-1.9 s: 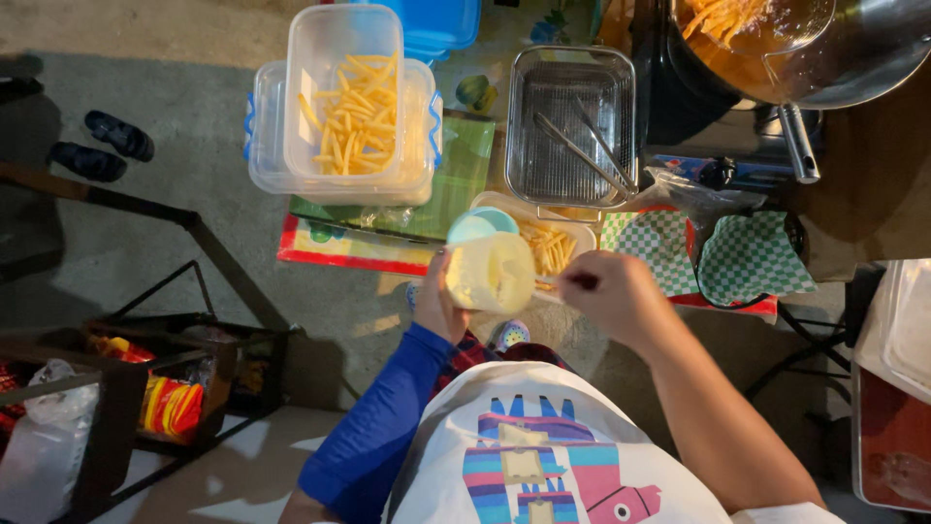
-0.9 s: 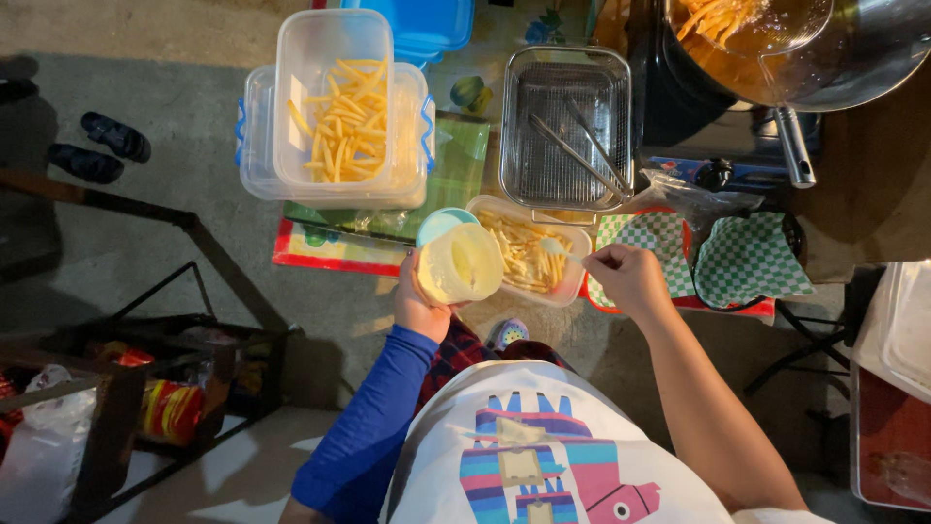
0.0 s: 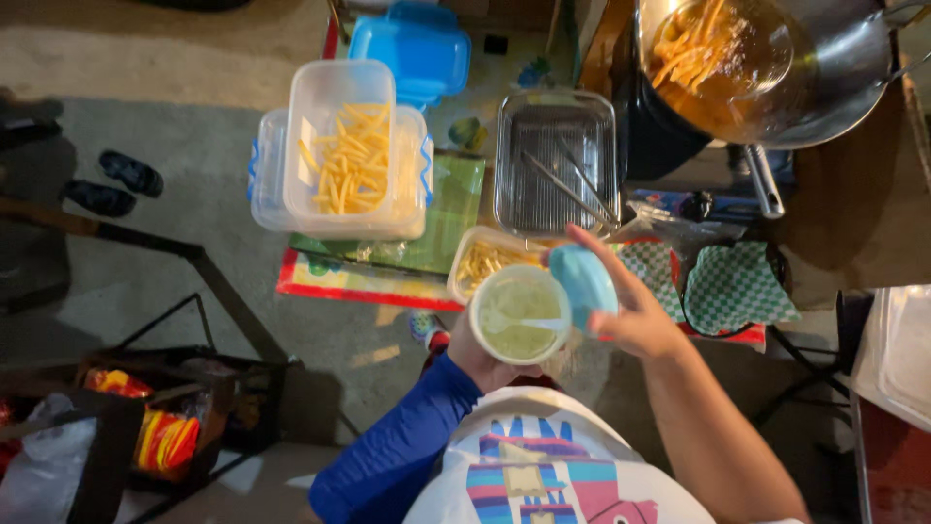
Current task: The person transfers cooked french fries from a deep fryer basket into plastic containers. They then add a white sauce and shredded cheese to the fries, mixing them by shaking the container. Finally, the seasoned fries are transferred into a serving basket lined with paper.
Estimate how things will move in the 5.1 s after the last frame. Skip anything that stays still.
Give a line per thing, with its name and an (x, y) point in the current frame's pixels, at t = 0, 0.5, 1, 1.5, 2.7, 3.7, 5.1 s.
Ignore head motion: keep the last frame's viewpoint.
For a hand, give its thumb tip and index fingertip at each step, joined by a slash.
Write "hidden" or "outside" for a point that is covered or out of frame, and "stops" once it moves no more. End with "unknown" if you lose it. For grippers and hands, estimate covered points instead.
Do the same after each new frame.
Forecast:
clear jar of pale yellow seasoning: (519, 316) (522, 273) (525, 201) (570, 49) hidden hidden hidden
light blue lid of the pale seasoning jar: (583, 285) (556, 251) (556, 174) outside hidden hidden hidden
smaller clear plastic tub with a teal label: (498, 262) (498, 262) (498, 262) (498, 262) (535, 283) (565, 290) (585, 275)
portion of pale seasoned fries: (492, 262) (492, 262) (492, 262) (492, 262) (530, 280) (539, 285) (578, 272)
metal tongs: (573, 183) (573, 183) hidden hidden (583, 139) (582, 166) (582, 166)
left hand: (488, 281)/(543, 284) (485, 242)/(533, 235) (483, 186)/(519, 170) (563, 197)/(534, 142) (475, 282)/(470, 287) (477, 288)/(481, 269) (509, 276)/(510, 273)
right hand: (575, 341)/(555, 239) (539, 309)/(513, 251) (528, 220)/(528, 140) (562, 25)/outside (613, 222)/(616, 201) (653, 300)/(641, 264) (685, 283)/(671, 251)

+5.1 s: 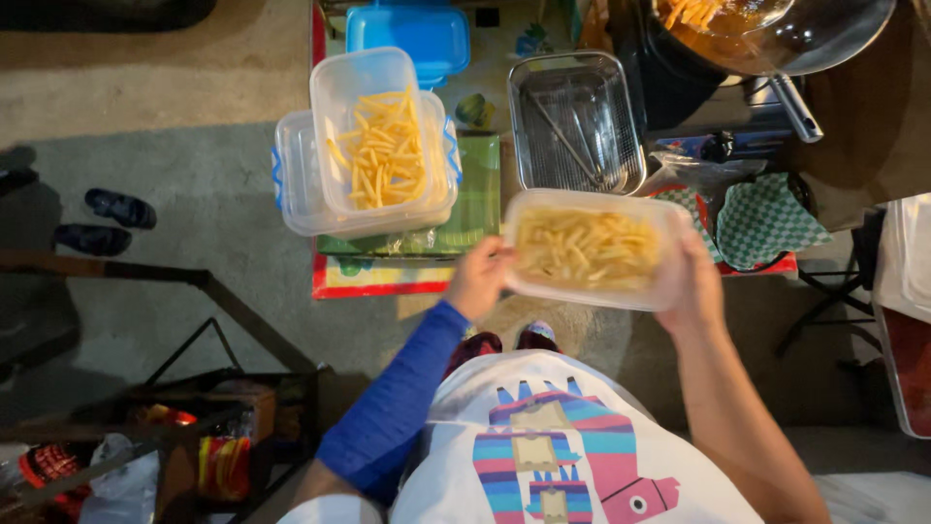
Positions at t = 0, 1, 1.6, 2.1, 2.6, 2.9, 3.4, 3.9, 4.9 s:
smaller clear plastic tub with a teal label: (594, 250) (590, 273) (544, 281) (624, 293) (578, 266) (609, 274) (630, 255) (591, 254) (578, 259)
portion of pale seasoned fries: (586, 249) (576, 257) (528, 282) (587, 293) (578, 250) (600, 271) (617, 268) (579, 269) (558, 259)
left hand: (516, 264)/(518, 262) (490, 283)/(487, 278) (485, 280)/(488, 273) (526, 296)/(524, 296) (494, 274)/(495, 270) (514, 266)/(512, 265) (461, 274)/(469, 273) (470, 278)/(473, 269) (491, 260)/(512, 243)
right hand: (693, 243)/(673, 213) (672, 265)/(664, 241) (647, 260)/(627, 250) (682, 264)/(645, 256) (676, 252)/(663, 228) (685, 258)/(663, 240) (703, 260)/(674, 251) (658, 252)/(628, 247) (781, 275)/(733, 249)

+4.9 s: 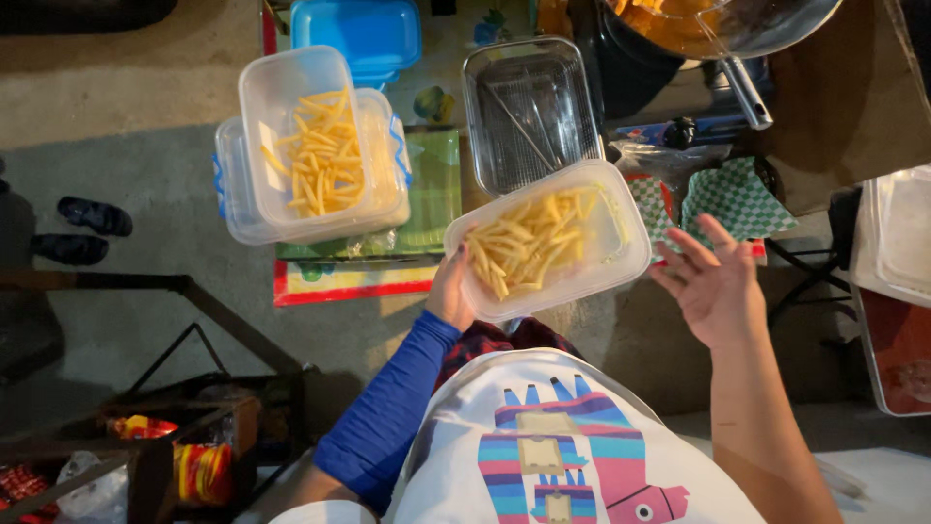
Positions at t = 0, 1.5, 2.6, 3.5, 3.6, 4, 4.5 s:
smaller clear plastic tub with a teal label: (547, 240) (686, 236) (685, 225) (710, 209) (711, 208) (720, 214) (769, 223)
portion of pale seasoned fries: (529, 242) (662, 230) (634, 229) (618, 233) stops
left hand: (461, 247)/(482, 227) (461, 293)/(461, 280) (464, 295)/(461, 283) (463, 293)/(461, 282) (463, 293)/(461, 282) (463, 293)/(461, 282) (526, 280)/(527, 267)
right hand: (750, 245)/(704, 220) (697, 270)/(755, 232) (687, 272)/(739, 228) (707, 268)/(783, 220) (706, 269)/(783, 220) (717, 264)/(792, 228) (824, 285)/(783, 252)

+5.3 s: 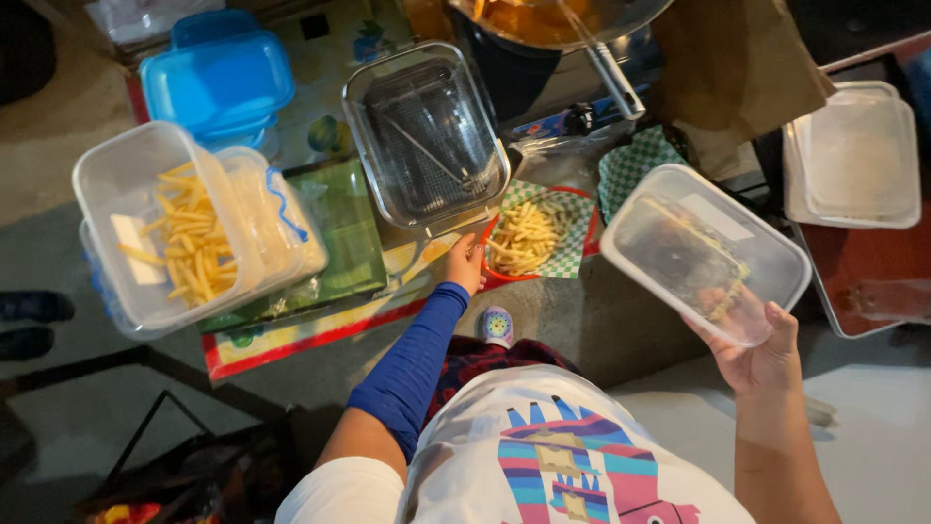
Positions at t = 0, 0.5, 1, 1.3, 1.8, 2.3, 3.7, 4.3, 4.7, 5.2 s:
smaller clear plastic tub with a teal label: (704, 255) (408, 150) (244, 77) (232, 98) (196, 89) stops
labelled jar of orange cheese powder: hidden hidden hidden outside outside outside (307, 262) (283, 243) (266, 218) (255, 210)
light blue lid of the orange powder jar: hidden hidden hidden hidden hidden hidden (204, 232) (162, 201) (132, 188) (122, 185)
small orange-coated spoon: hidden hidden hidden hidden hidden hidden (257, 258) (158, 273) (190, 250) (235, 240)
red serving basket with green checkered paper: (535, 233) (483, 265) stops
portion of pale seasoned fries: (522, 239) (501, 258) stops
left hand: (481, 247)/(477, 237) (390, 334)/(399, 343) (238, 380)/(246, 371) (201, 373)/(208, 362) (176, 369)/(185, 356) (146, 352)/(137, 332) (167, 307)/(216, 261) (132, 274)/(158, 239) (123, 257)/(130, 222) (105, 247)/(124, 216)
right hand: (772, 310)/(721, 278) (503, 155)/(474, 156) (319, 60)/(321, 74) (304, 80)/(318, 91) unknown

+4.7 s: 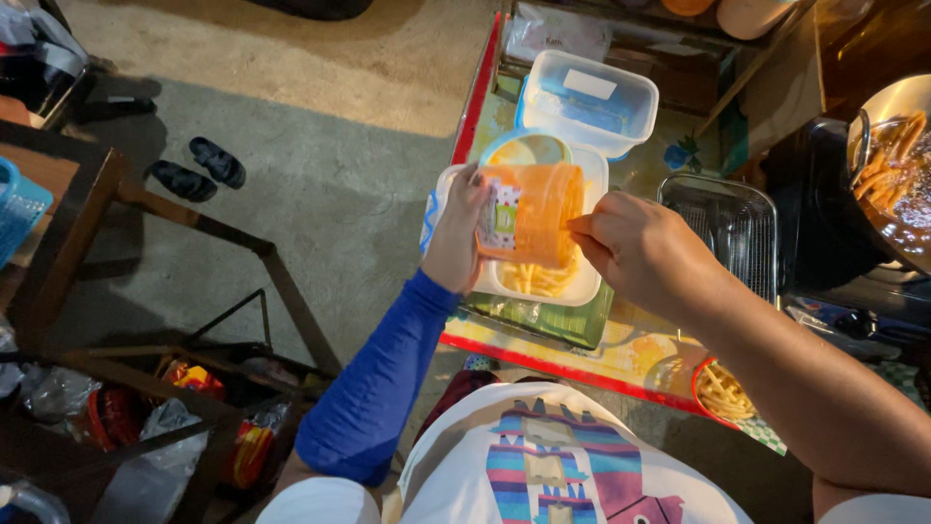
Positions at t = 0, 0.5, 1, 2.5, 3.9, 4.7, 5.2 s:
labelled jar of orange cheese powder: (529, 213) (527, 203) (463, 189) (511, 214) (515, 217) (558, 298) (646, 80)
light blue lid of the orange powder jar: (525, 147) (522, 140) (453, 130) (504, 154) (534, 155) (600, 289) (674, 20)
small orange-coated spoon: (564, 226) (561, 230) (557, 187) (550, 220) (521, 225) hidden hidden
left hand: (480, 186)/(491, 163) (477, 172)/(492, 157) (410, 177)/(425, 161) (456, 185)/(471, 174) (446, 198)/(500, 189) (530, 227)/(597, 234) (546, 193)/(526, 157)
right hand: (577, 243)/(575, 228) (584, 231)/(577, 228) (614, 196)/(607, 194) (575, 238)/(574, 223) (578, 253)/(587, 175) (598, 347)/(546, 285) (645, 51)/outside

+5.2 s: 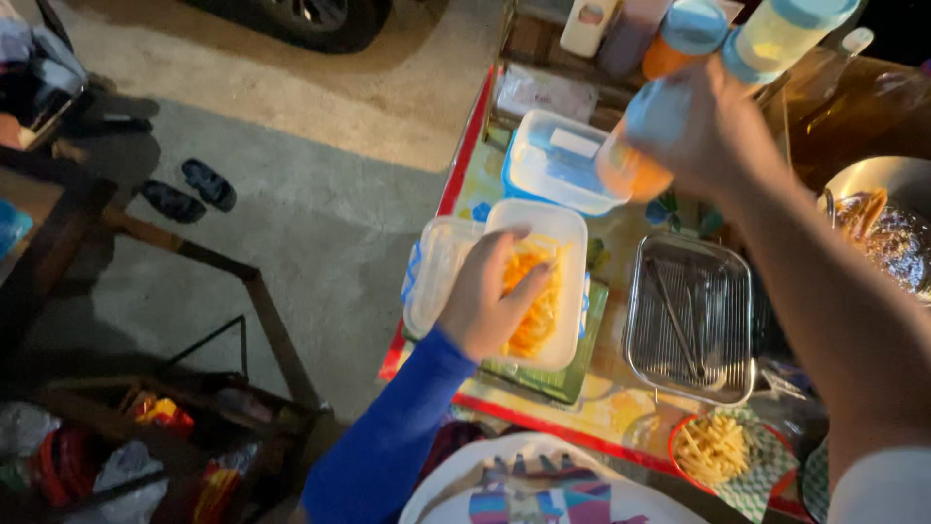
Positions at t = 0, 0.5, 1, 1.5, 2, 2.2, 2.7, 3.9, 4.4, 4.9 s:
larger clear plastic tub of fries: (532, 285) (524, 304) (553, 316) (658, 443) (706, 466) (704, 459) (682, 473) (586, 473) (550, 427) (557, 407)
labelled jar of orange cheese powder: (636, 157) (679, 38) hidden hidden hidden hidden hidden hidden hidden hidden
light blue lid of the orange powder jar: (662, 116) outside hidden hidden hidden hidden hidden hidden hidden hidden
wire frying strainer with steel handle: (884, 247) (884, 247) (884, 247) (884, 247) (884, 247) (884, 247) (884, 247) outside outside outside
left hand: (536, 273)/(518, 235) (476, 346)/(450, 333) (471, 316)/(467, 311) (578, 326)/(588, 308) (637, 410)/(663, 368) (648, 411)/(662, 375) (629, 429)/(642, 408) (516, 499)/(521, 439) (485, 452)/(489, 397) (492, 423)/(498, 376)
right hand: (634, 142)/(681, 84) (672, 24)/outside (629, 245)/(608, 215) (764, 504)/(758, 462) outside outside/(795, 504) outside (866, 396)/(863, 419) (875, 408)/(865, 424) (892, 403)/(881, 415)

